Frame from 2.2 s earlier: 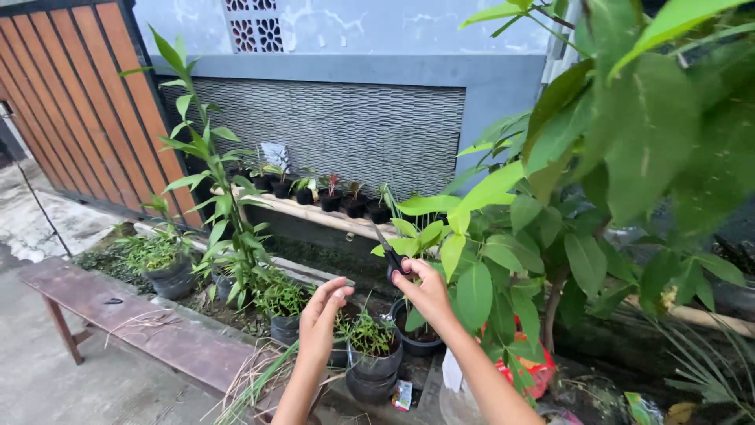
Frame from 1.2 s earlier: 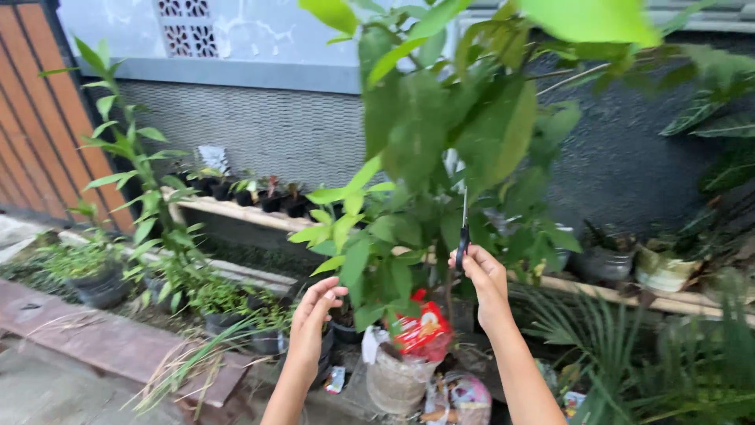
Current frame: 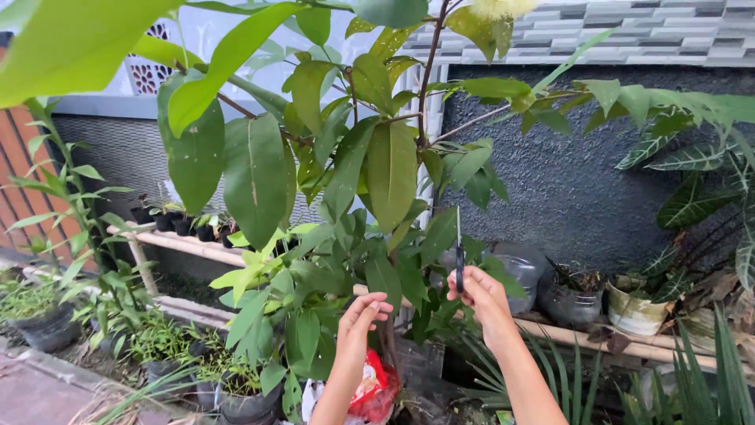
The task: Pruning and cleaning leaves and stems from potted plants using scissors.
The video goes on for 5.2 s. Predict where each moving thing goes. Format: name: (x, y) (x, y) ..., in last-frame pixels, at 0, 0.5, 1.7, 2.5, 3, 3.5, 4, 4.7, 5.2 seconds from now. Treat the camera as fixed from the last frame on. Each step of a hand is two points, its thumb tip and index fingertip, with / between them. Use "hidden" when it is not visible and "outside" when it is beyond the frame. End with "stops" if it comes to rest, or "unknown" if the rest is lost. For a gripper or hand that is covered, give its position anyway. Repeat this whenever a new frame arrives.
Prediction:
black and pink scissors: (459, 254) (450, 218) hidden (401, 97) (404, 92) (407, 90) (408, 86) (412, 81) (408, 94)
left hand: (373, 304)/(384, 297) (367, 278)/(378, 279) (393, 57)/(391, 52) (390, 88)/(389, 68) (391, 87)/(389, 71) (391, 88)/(389, 75) (391, 91)/(387, 79) (396, 97)/(388, 79) (390, 94)/(385, 84)
right hand: (462, 274)/(452, 280) (451, 232)/(443, 240) (395, 110)/(395, 130) (400, 99)/(391, 119) (406, 98)/(400, 122) (408, 98)/(404, 123) (410, 95)/(408, 124) (416, 92)/(414, 118) (411, 101)/(410, 122)

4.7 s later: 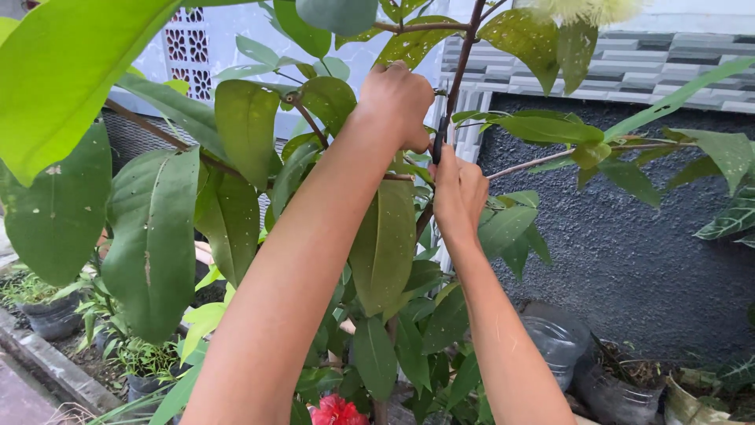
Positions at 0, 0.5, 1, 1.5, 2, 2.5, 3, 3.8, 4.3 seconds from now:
black and pink scissors: (442, 128) (434, 145) (506, 199) (502, 311) outside outside outside outside outside
large yellow-green leaf with holes: hidden hidden (455, 207) outside outside outside outside outside outside
left hand: (416, 144)/(408, 118) (407, 141)/(403, 124) (501, 139)/(497, 104) (547, 336)/(591, 316) outside outside outside outside outside
right hand: (446, 146)/(438, 179) (437, 157)/(432, 183) (500, 226)/(481, 231) (533, 291)/(518, 295) outside outside outside outside outside

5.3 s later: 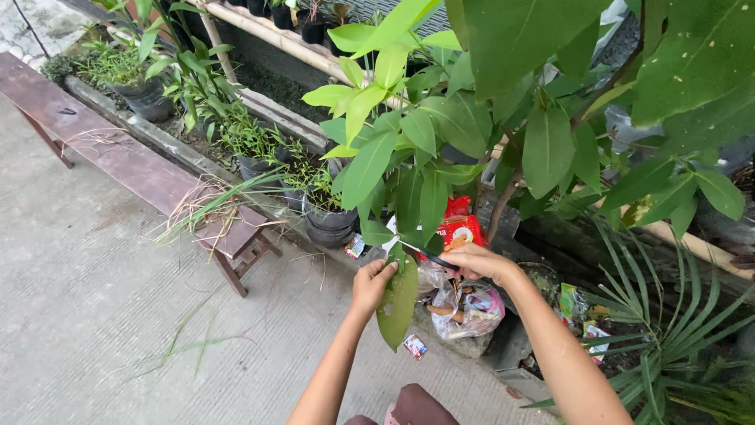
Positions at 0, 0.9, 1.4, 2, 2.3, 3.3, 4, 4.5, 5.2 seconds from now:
black and pink scissors: (429, 256) (415, 248) (447, 277) (463, 276) (450, 271) (479, 188) (339, 251) (240, 262) (259, 213)
large yellow-green leaf with holes: (398, 303) (380, 310) (410, 321) (429, 347) (423, 350) hidden hidden hidden (382, 249)
small dark green leaf: (396, 256) (385, 258) (406, 283) (440, 291) (431, 288) hidden hidden hidden hidden
left hand: (394, 265)/(396, 273) (382, 267)/(385, 274) (408, 296)/(409, 286) (439, 305)/(434, 292) (435, 303)/(428, 293) (392, 288)/(391, 282) (277, 291)/(283, 288) (152, 312)/(166, 308) (238, 230)/(247, 236)
right hand: (441, 258)/(441, 271) (424, 253)/(424, 264) (450, 298)/(436, 307) (461, 291)/(446, 298) (448, 287)/(434, 293) (470, 203)/(477, 203) (341, 259)/(336, 273) (249, 267)/(250, 285) (268, 232)/(271, 242)

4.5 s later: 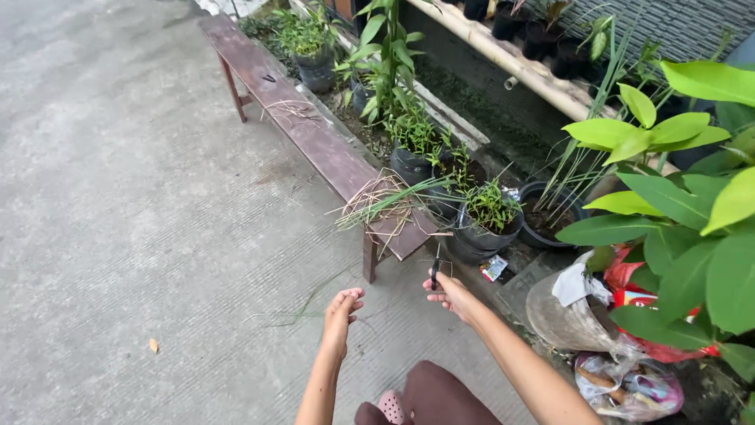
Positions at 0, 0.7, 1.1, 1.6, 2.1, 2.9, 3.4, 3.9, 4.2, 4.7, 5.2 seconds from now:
black and pink scissors: (435, 268) (436, 222) (412, 195) (388, 218) (376, 224) stops
translucent plastic pot of seedlings: (487, 222) (487, 222) (487, 222) (487, 222) (487, 222) (474, 228) (475, 225) (476, 221) (479, 225) (483, 240) (486, 238)
left hand: (353, 295)/(360, 292) (415, 227)/(420, 234) (415, 198)/(421, 205) (384, 220)/(382, 220) (431, 181)/(432, 181) (451, 220)/(440, 223) (447, 224)/(436, 229) (448, 221)/(437, 226) (450, 220)/(442, 221) (443, 227)/(444, 240) (449, 232)/(448, 236)
right hand: (432, 271)/(426, 286) (437, 233)/(435, 243) (417, 211)/(419, 215) (450, 232)/(446, 237) (508, 244)/(507, 245) (502, 260)/(507, 263) (500, 250)/(509, 253) (501, 246)/(511, 249) (508, 252)/(511, 256) (522, 262)/(509, 267) (518, 254)/(507, 257)

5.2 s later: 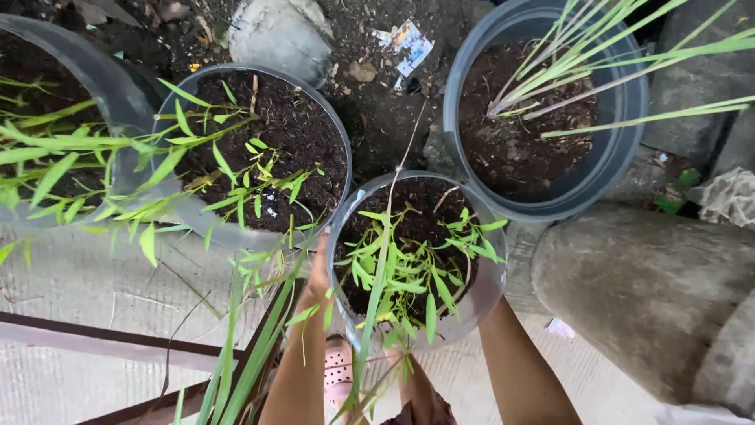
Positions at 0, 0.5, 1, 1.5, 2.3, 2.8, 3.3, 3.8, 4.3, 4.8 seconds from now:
translucent plastic pot of seedlings: (413, 259) (411, 276) (406, 280) (426, 275) stops
left hand: (335, 265)/(328, 231) (321, 261)/(335, 221) (326, 235)/(333, 221) (307, 253)/(313, 238) outside outside outside outside outside outside
right hand: (480, 256)/(456, 250) (471, 263)/(450, 256) (463, 256)/(443, 248) (476, 246)/(463, 246) outside/(493, 386) outside outside outside outside outside

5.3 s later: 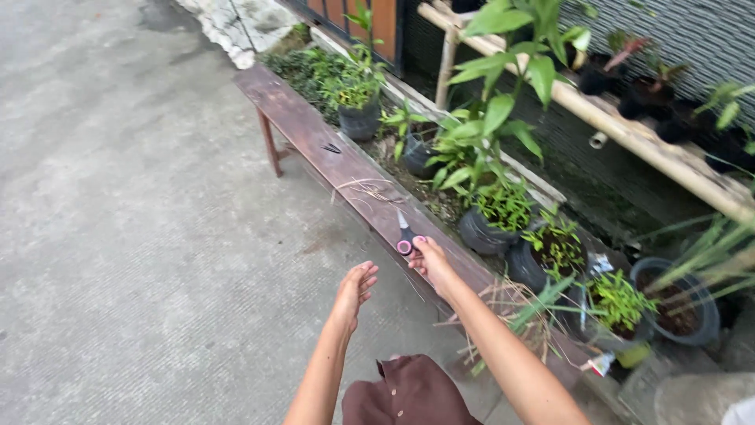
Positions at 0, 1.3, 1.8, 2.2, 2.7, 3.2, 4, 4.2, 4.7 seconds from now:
black and pink scissors: (407, 234) (294, 109) (260, 83) (302, 82) (341, 93) (346, 103) (354, 112) stops
left hand: (363, 267)/(371, 262) (309, 142)/(312, 145) (278, 120)/(281, 122) (298, 120)/(303, 123) (318, 117)/(320, 117) (337, 111)/(340, 112) (360, 128)/(363, 128) (365, 134)/(366, 137) (360, 146)/(359, 148)
right hand: (417, 240)/(415, 245) (318, 141)/(323, 141) (277, 121)/(287, 121) (318, 118)/(322, 126) (354, 122)/(353, 133) (352, 132)/(350, 142) stops

